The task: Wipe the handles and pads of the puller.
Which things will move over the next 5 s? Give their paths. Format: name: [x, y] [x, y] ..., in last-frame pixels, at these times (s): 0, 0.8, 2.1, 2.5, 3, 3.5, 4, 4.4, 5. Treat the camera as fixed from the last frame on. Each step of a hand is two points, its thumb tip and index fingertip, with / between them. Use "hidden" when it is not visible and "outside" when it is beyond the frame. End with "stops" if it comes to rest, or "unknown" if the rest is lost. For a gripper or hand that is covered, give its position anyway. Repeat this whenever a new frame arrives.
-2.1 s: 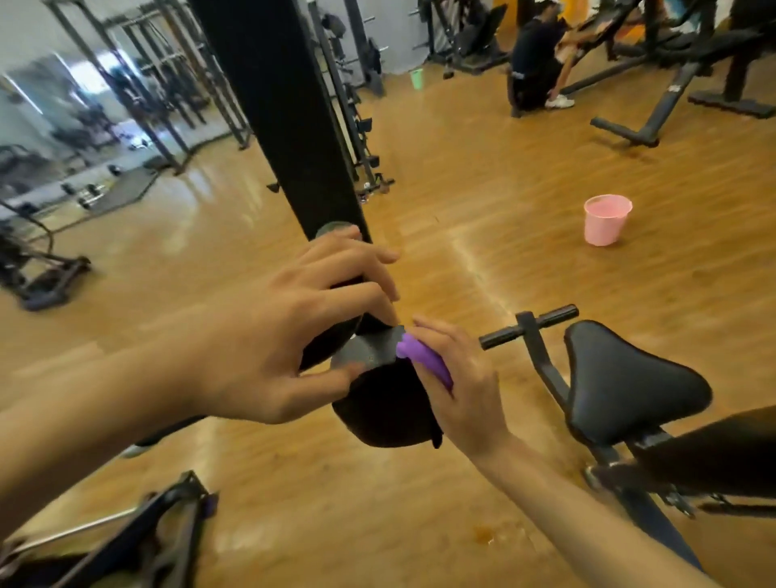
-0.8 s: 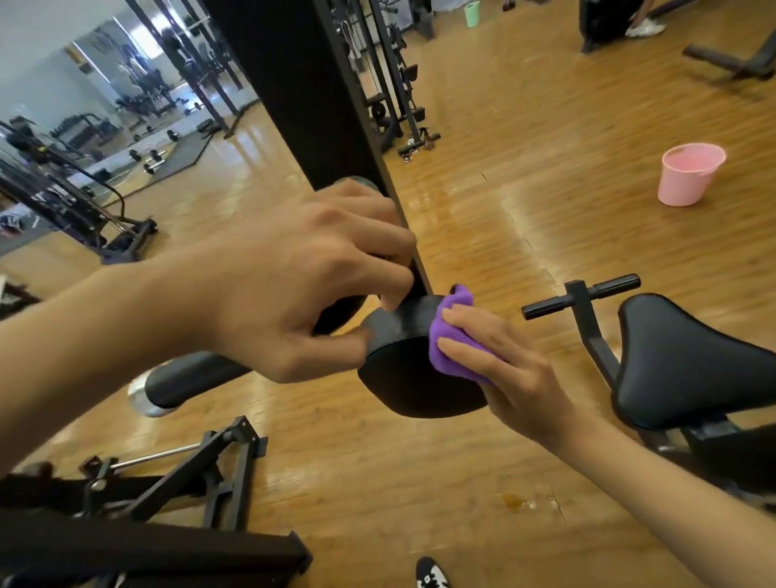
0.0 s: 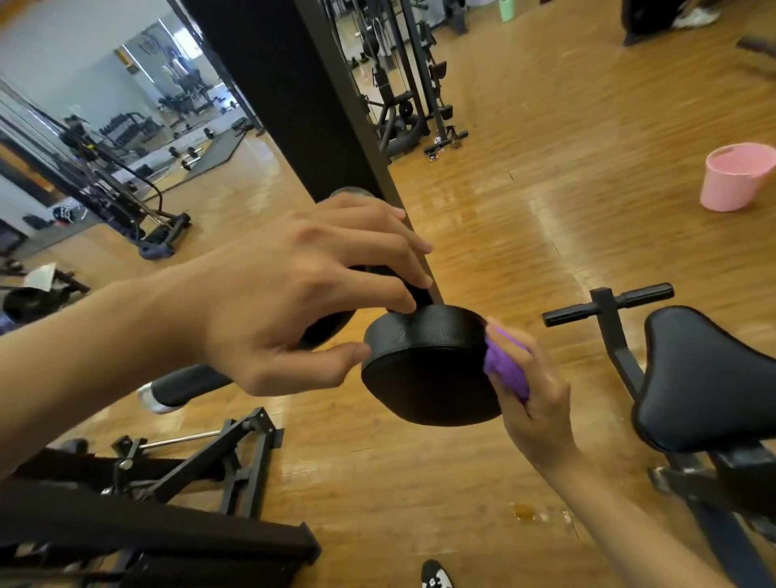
purple towel with black trim: [506, 366] [496, 408] [486, 319] [399, 371] [493, 357] [440, 348] [512, 366] [513, 368] [506, 356]
left hand: [372, 341]/[404, 309] [382, 358]/[423, 296] [394, 348]/[419, 304] [410, 348]/[437, 310] [410, 349]/[421, 318] [405, 351]/[416, 318] [406, 352]/[434, 310] [404, 345]/[430, 308] [397, 343]/[416, 315]
right hand: [489, 358]/[487, 324] [497, 374]/[485, 350] [478, 315]/[466, 280] [388, 383]/[369, 349] [475, 378]/[457, 337] [415, 354]/[391, 333] [500, 368]/[501, 334] [501, 371]/[506, 338] [494, 335]/[486, 310]

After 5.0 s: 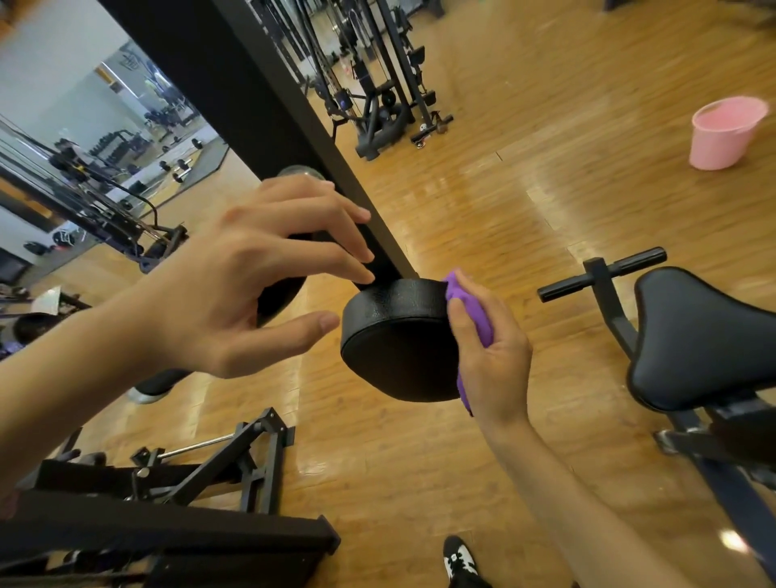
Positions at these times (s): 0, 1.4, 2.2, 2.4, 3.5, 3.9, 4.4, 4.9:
purple towel with black trim: [472, 321] [512, 359] [510, 400] [529, 357] [474, 312] [497, 356] [473, 303] [394, 319]
left hand: [341, 308]/[366, 283] [362, 307]/[385, 279] [363, 303]/[386, 278] [368, 305]/[393, 279] [333, 304]/[366, 282] [333, 306]/[369, 283] [348, 304]/[373, 284] [372, 282]/[392, 273]
right hand: [458, 301]/[451, 278] [514, 345]/[505, 325] [516, 360]/[509, 331] [527, 348]/[531, 312] [472, 311]/[455, 278] [494, 323]/[466, 302] [469, 287]/[439, 265] [414, 330]/[391, 309]

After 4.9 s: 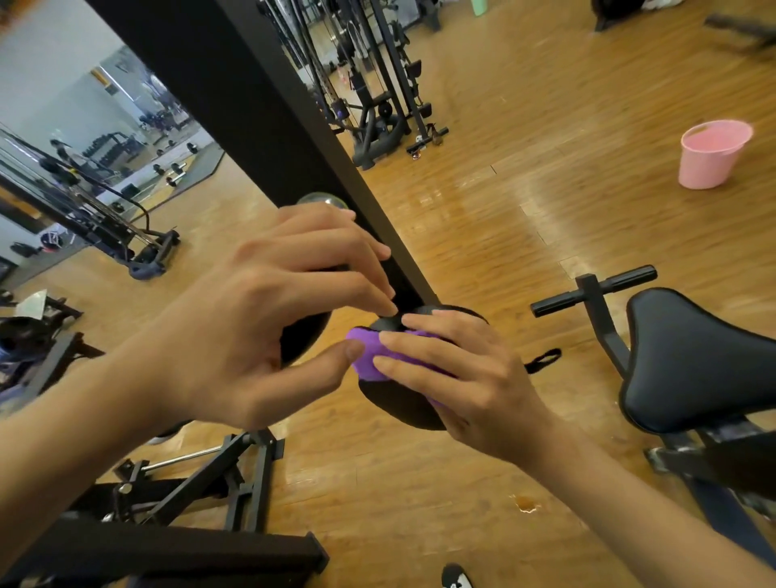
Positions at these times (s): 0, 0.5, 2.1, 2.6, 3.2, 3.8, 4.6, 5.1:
purple towel with black trim: [388, 353] [401, 358] [303, 384] [315, 345] [410, 330] [353, 359] [320, 351] [317, 340]
left hand: [366, 331]/[387, 316] [280, 410]/[357, 265] [166, 375]/[190, 403] [143, 358]/[183, 414] [192, 374]/[257, 448] [186, 380]/[210, 461] [155, 371]/[161, 442] [145, 371]/[157, 450]
right hand: [408, 364]/[385, 342] [429, 370]/[405, 349] [294, 383]/[317, 382] [320, 336]/[317, 335] [400, 334]/[424, 318] [383, 328]/[423, 328] [337, 330]/[372, 325] [324, 336]/[350, 332]

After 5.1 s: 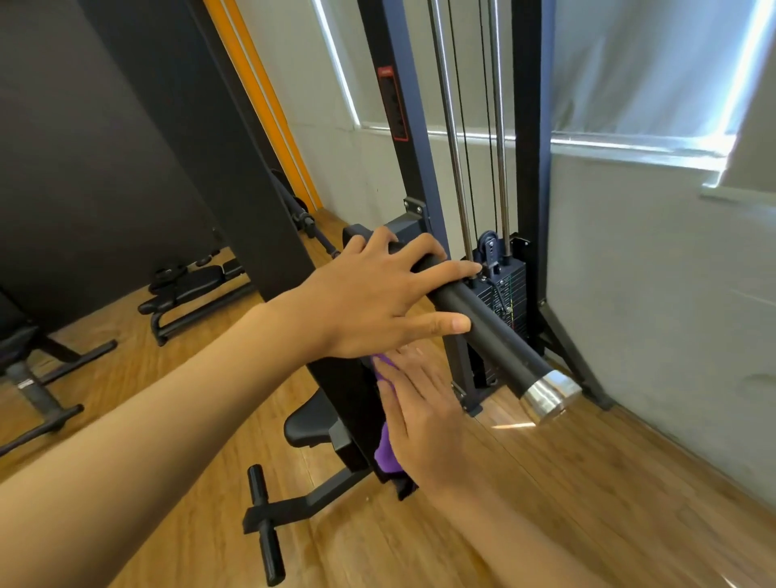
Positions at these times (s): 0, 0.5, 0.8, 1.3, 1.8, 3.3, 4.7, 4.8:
purple towel with black trim: [388, 436] [399, 425] [379, 423] [395, 458] [427, 530] [394, 440] [432, 482] [408, 429]
left hand: [462, 310]/[479, 252] [471, 319]/[485, 260] [475, 329]/[492, 266] [488, 340]/[504, 276] [502, 359]/[522, 288] [491, 343]/[510, 278] [476, 316]/[488, 266] [475, 317]/[490, 267]
right hand: [385, 378]/[378, 356] [398, 438]/[400, 376] [384, 391]/[379, 365] [407, 442]/[391, 406] [436, 489]/[422, 441] [392, 437]/[394, 396] [409, 460]/[429, 438] [389, 407]/[403, 379]

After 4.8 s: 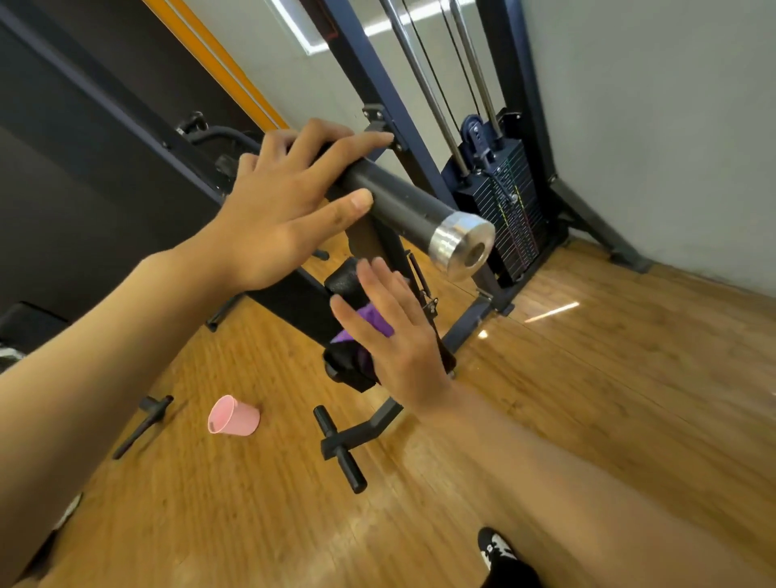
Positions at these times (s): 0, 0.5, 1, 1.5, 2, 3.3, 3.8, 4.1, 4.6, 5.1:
purple towel with black trim: [365, 326] [342, 285] [372, 314] [344, 309] [344, 315] [389, 350] [372, 342] [235, 438] [76, 537] [24, 477]
left hand: [365, 187]/[386, 130] [360, 185]/[382, 121] [360, 185]/[381, 115] [362, 189]/[386, 120] [361, 185]/[384, 125] [368, 194]/[385, 126] [315, 329]/[321, 242] [144, 465]/[152, 414] [25, 581]/[47, 566] outside/[11, 510]
right hand: [348, 312]/[339, 279] [333, 294]/[320, 254] [369, 331]/[350, 292] [332, 317]/[327, 267] [354, 320]/[344, 276] [370, 338]/[360, 305] [345, 361]/[359, 315] [206, 472]/[235, 411] [46, 559]/[86, 531] [6, 490]/[30, 476]

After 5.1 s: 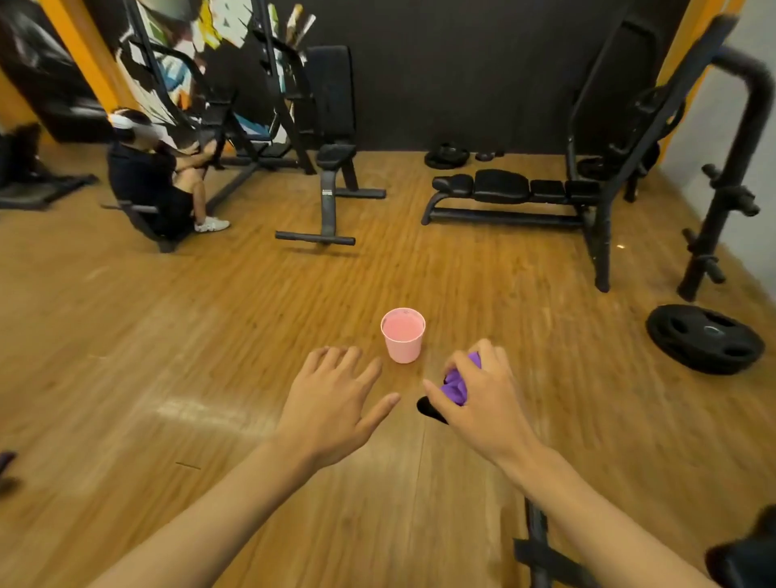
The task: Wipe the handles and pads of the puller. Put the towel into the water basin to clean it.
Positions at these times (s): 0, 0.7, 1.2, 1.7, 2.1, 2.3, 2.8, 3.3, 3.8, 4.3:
purple towel with black trim: [455, 386] [405, 245] [399, 272] [399, 293] [397, 288] [398, 288] [394, 288] [394, 283] stops
left hand: [395, 388]/[369, 376] [376, 251]/[369, 251] [389, 269]/[387, 282] [397, 295]/[390, 289] [393, 282]/[391, 277] [394, 278]/[394, 274] [393, 280]/[395, 273] [384, 283]/[387, 270] [377, 274]/[377, 265] [378, 269]/[380, 266]
right hand: [427, 382]/[450, 383] [390, 246]/[403, 245] [400, 271]/[397, 271] [403, 293]/[406, 290] [406, 290]/[405, 287] [408, 285]/[407, 285] [402, 289]/[399, 290] [411, 279]/[409, 274] [416, 278]/[418, 272] [422, 282]/[417, 275]

